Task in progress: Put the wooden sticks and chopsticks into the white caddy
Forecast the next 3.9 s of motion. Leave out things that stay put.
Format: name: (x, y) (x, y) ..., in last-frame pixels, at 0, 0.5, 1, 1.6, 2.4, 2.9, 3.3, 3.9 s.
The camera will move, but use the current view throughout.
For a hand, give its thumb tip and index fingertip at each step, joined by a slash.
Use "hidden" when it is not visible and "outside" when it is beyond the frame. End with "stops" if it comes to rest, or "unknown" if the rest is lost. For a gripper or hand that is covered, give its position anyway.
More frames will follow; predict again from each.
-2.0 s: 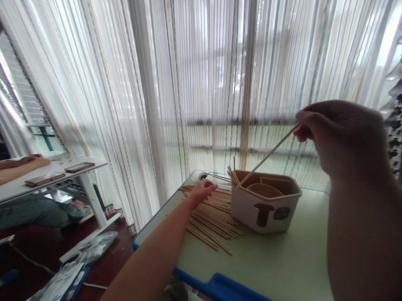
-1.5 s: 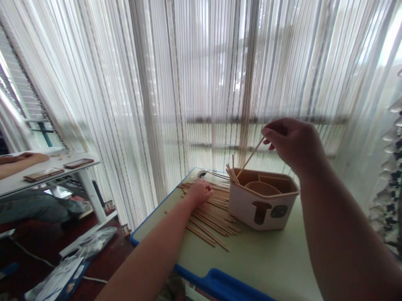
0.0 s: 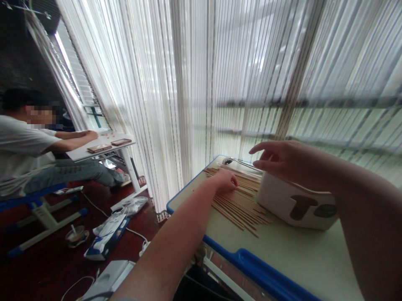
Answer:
wooden chopstick: hidden (240, 178) (247, 175) (248, 174) (271, 149) (341, 121) (298, 163) hidden
left hand: (234, 188)/(236, 187) (241, 184)/(241, 182) (246, 177)/(246, 175) (247, 177)/(245, 176) (244, 170)/(243, 177) (242, 164)/(243, 168) (235, 177)/(232, 177) (233, 181)/(233, 180)
right hand: (254, 162)/(250, 154) (261, 162)/(261, 164) (263, 177)/(255, 172) (264, 152)/(265, 158) (303, 124)/(302, 131) outside/(388, 103) (316, 136)/(314, 143) (285, 156)/(284, 154)

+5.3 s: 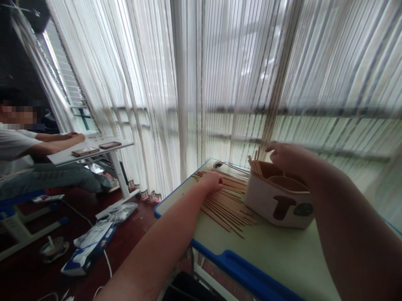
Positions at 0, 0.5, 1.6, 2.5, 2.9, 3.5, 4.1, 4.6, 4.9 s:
wooden chopstick: hidden hidden hidden hidden hidden (238, 201) (258, 189) (272, 187) (282, 187)
left hand: (221, 186)/(222, 186) (220, 188)/(221, 186) (222, 182)/(227, 182) (226, 189)/(226, 189) (227, 190)/(228, 191) (236, 198)/(237, 199) (241, 192)/(235, 193) (243, 189)/(239, 194) (244, 191)/(245, 194)
right hand: (271, 155)/(264, 152) (262, 152)/(260, 152) (264, 205)/(268, 209) (269, 203)/(289, 188) (274, 208)/(282, 195) (257, 209)/(254, 204) (285, 200)/(283, 195) (294, 189)/(297, 183) (292, 191)/(288, 187)

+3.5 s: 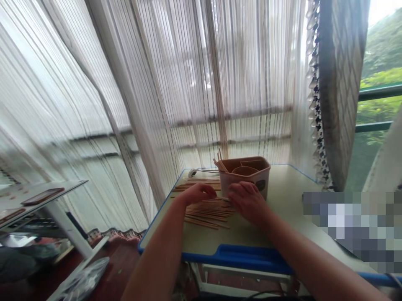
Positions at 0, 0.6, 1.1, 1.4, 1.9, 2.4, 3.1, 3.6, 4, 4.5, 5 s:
wooden chopstick: (217, 199) (228, 183) (237, 177) (243, 175) (256, 169) (247, 171) (238, 174) (230, 167) hidden hidden hidden
left hand: (215, 198)/(216, 198) (217, 191)/(213, 193) (218, 187)/(217, 193) (220, 189)/(221, 191) (219, 194)/(221, 195) (216, 194)/(217, 196) (216, 194)/(218, 195) (213, 192)/(214, 194) (212, 191)/(212, 194) (208, 199)/(208, 198) (207, 192)/(210, 191)
right hand: (231, 199)/(228, 196) (246, 184)/(243, 181) (248, 174)/(250, 169) (247, 176)/(245, 174) (266, 173)/(265, 172) (252, 175)/(254, 172) (245, 178)/(245, 175) (235, 163)/(234, 164) (223, 154)/(221, 155) (225, 154)/(227, 153) (231, 150)/(232, 151)

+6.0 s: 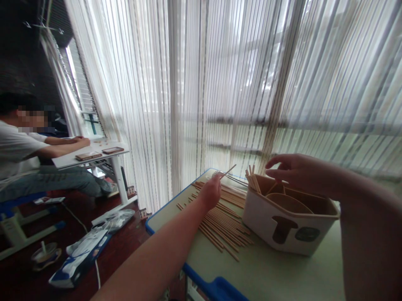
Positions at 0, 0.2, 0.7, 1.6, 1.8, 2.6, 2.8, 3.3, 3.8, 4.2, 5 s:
wooden chopstick: (219, 178) (223, 175) (228, 173) (288, 161) (313, 156) (262, 177) (262, 179) (262, 179) hidden hidden hidden
bunch of wooden chopsticks: hidden hidden hidden hidden hidden (256, 184) (256, 184) (256, 184) (256, 184) (253, 178) (271, 171)
left hand: (220, 181)/(225, 175) (220, 180)/(224, 173) (222, 180)/(226, 170) (225, 184)/(227, 185) (226, 188)/(229, 188) (230, 210)/(236, 208) (231, 211)/(235, 209) (231, 213)/(235, 213) (229, 211)/(234, 212) (229, 212)/(234, 212) (231, 210)/(232, 208)
right hand: (267, 172)/(266, 173) (257, 168)/(258, 167) (246, 164)/(245, 164) unknown

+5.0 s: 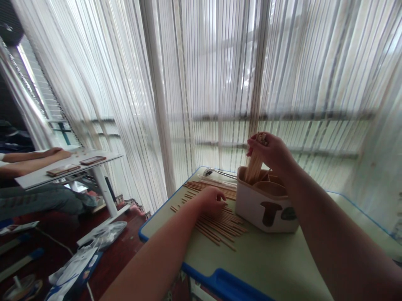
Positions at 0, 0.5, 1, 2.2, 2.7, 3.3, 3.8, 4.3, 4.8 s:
bunch of wooden chopsticks: (255, 162) (267, 169) (267, 171) (260, 175) stops
wooden chopstick: hidden hidden hidden (216, 190) (216, 182) (219, 176) (246, 154) (268, 150) hidden
left hand: (224, 204)/(225, 202) (222, 206)/(225, 203) (224, 207)/(225, 201) (220, 189)/(227, 186) (219, 181)/(224, 178) (219, 179)/(222, 175) (222, 182)/(222, 181) (224, 192)/(223, 189) (221, 202)/(220, 198)
right hand: (248, 141)/(251, 143) (263, 150)/(265, 150) (266, 153)/(264, 153) (260, 148)/(262, 150) (251, 153)/(254, 153) (237, 168)/(235, 164) (272, 133)/(273, 140) (290, 127)/(293, 134) (273, 144)/(276, 140)

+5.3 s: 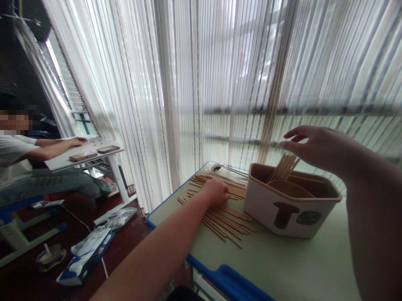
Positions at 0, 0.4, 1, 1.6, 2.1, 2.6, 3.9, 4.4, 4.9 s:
wooden chopstick: hidden hidden hidden hidden hidden (223, 189) (242, 158) (250, 155) hidden
left hand: (228, 195)/(227, 193) (227, 196)/(227, 196) (229, 201)/(227, 200) (229, 198)/(230, 198) (228, 202)/(228, 202) (228, 188)/(232, 188) (225, 175)/(227, 177) (227, 179)/(230, 178) (228, 186)/(231, 185)
right hand: (284, 143)/(286, 141) (276, 146)/(279, 145) (269, 148)/(272, 145) (266, 153)/(269, 149) (261, 154)/(264, 151) (253, 147)/(254, 147) (264, 137)/(263, 138) (275, 135)/(272, 134) unknown

